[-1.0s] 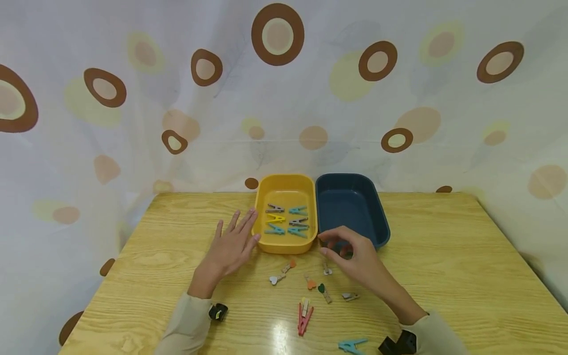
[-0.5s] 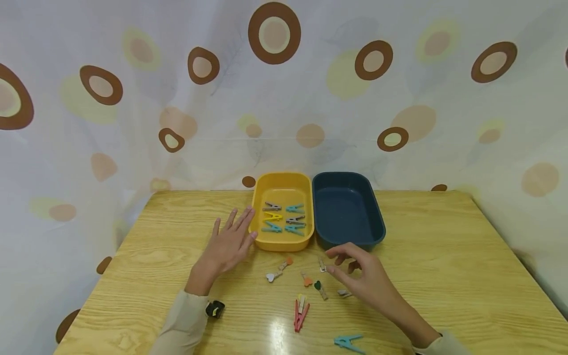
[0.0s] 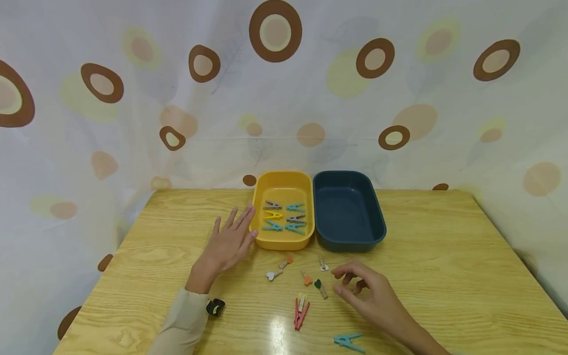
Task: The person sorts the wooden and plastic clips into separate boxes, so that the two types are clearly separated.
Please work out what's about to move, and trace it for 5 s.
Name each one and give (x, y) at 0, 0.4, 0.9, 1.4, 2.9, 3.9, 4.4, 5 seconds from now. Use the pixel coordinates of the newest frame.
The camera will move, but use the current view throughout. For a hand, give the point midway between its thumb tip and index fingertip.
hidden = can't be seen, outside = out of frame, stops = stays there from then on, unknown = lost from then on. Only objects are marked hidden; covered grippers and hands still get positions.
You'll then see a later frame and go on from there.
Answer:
light blue plastic clothespin: (347, 341) (347, 341) (347, 341) (347, 341) (343, 332) (326, 289) (320, 262) (318, 239)
right hand: (337, 276) (343, 296) (353, 314) (356, 331) (354, 325) (340, 285) (334, 260) (332, 240)

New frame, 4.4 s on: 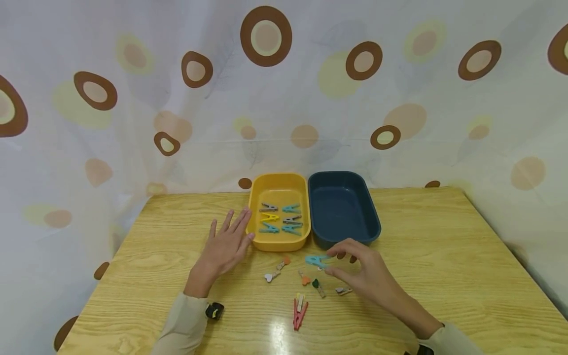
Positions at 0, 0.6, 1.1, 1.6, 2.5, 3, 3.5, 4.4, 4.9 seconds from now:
light blue plastic clothespin: (317, 261) (314, 239) (312, 227) (308, 217) (298, 203) (295, 197) (291, 194) stops
right hand: (331, 259) (328, 239) (325, 228) (321, 218) (310, 202) (308, 195) (304, 192) (300, 189) (299, 189)

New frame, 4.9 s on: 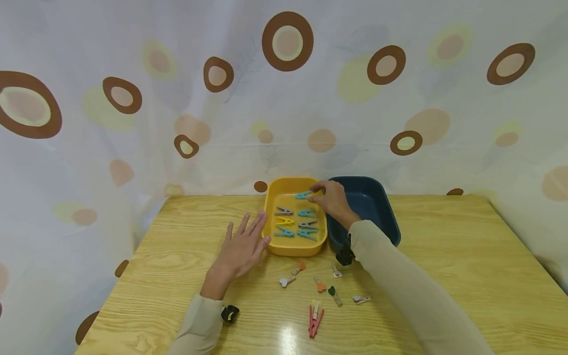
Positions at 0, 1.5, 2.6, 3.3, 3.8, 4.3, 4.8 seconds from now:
right hand: (315, 194) (320, 198) (332, 240) (323, 277) (318, 297) (319, 307) (318, 310)

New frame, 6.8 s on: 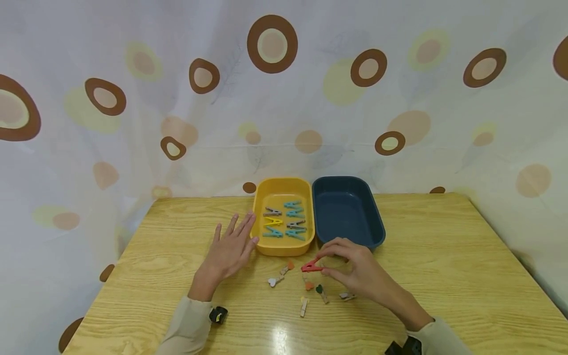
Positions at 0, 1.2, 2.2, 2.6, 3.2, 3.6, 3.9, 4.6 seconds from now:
red plastic clothespin: (311, 267) (307, 228) (292, 209) (284, 203) (280, 196) (276, 195) stops
right hand: (324, 262) (319, 228) (305, 208) (297, 201) (292, 196) (287, 195) (286, 193) (281, 194)

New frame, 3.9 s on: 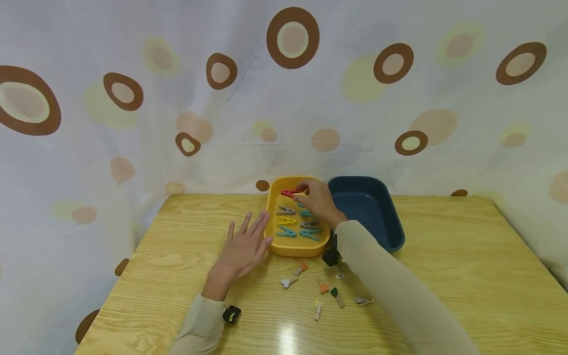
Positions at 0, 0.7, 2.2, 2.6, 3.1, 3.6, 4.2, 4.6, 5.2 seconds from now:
right hand: (300, 193) (295, 193) (317, 197) (333, 205) (358, 216) (380, 220) (388, 223) (390, 226) unknown

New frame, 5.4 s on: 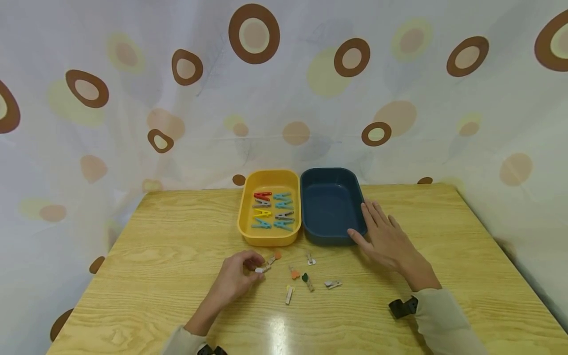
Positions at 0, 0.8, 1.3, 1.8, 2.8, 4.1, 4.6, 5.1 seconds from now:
wooden clip with white heart: (263, 269) (262, 269) (262, 270) (263, 268) (281, 250) (326, 219) (340, 215) (346, 212)
left hand: (271, 266) (271, 269) (269, 269) (270, 267) (287, 250) (330, 220) (344, 215) (349, 212)

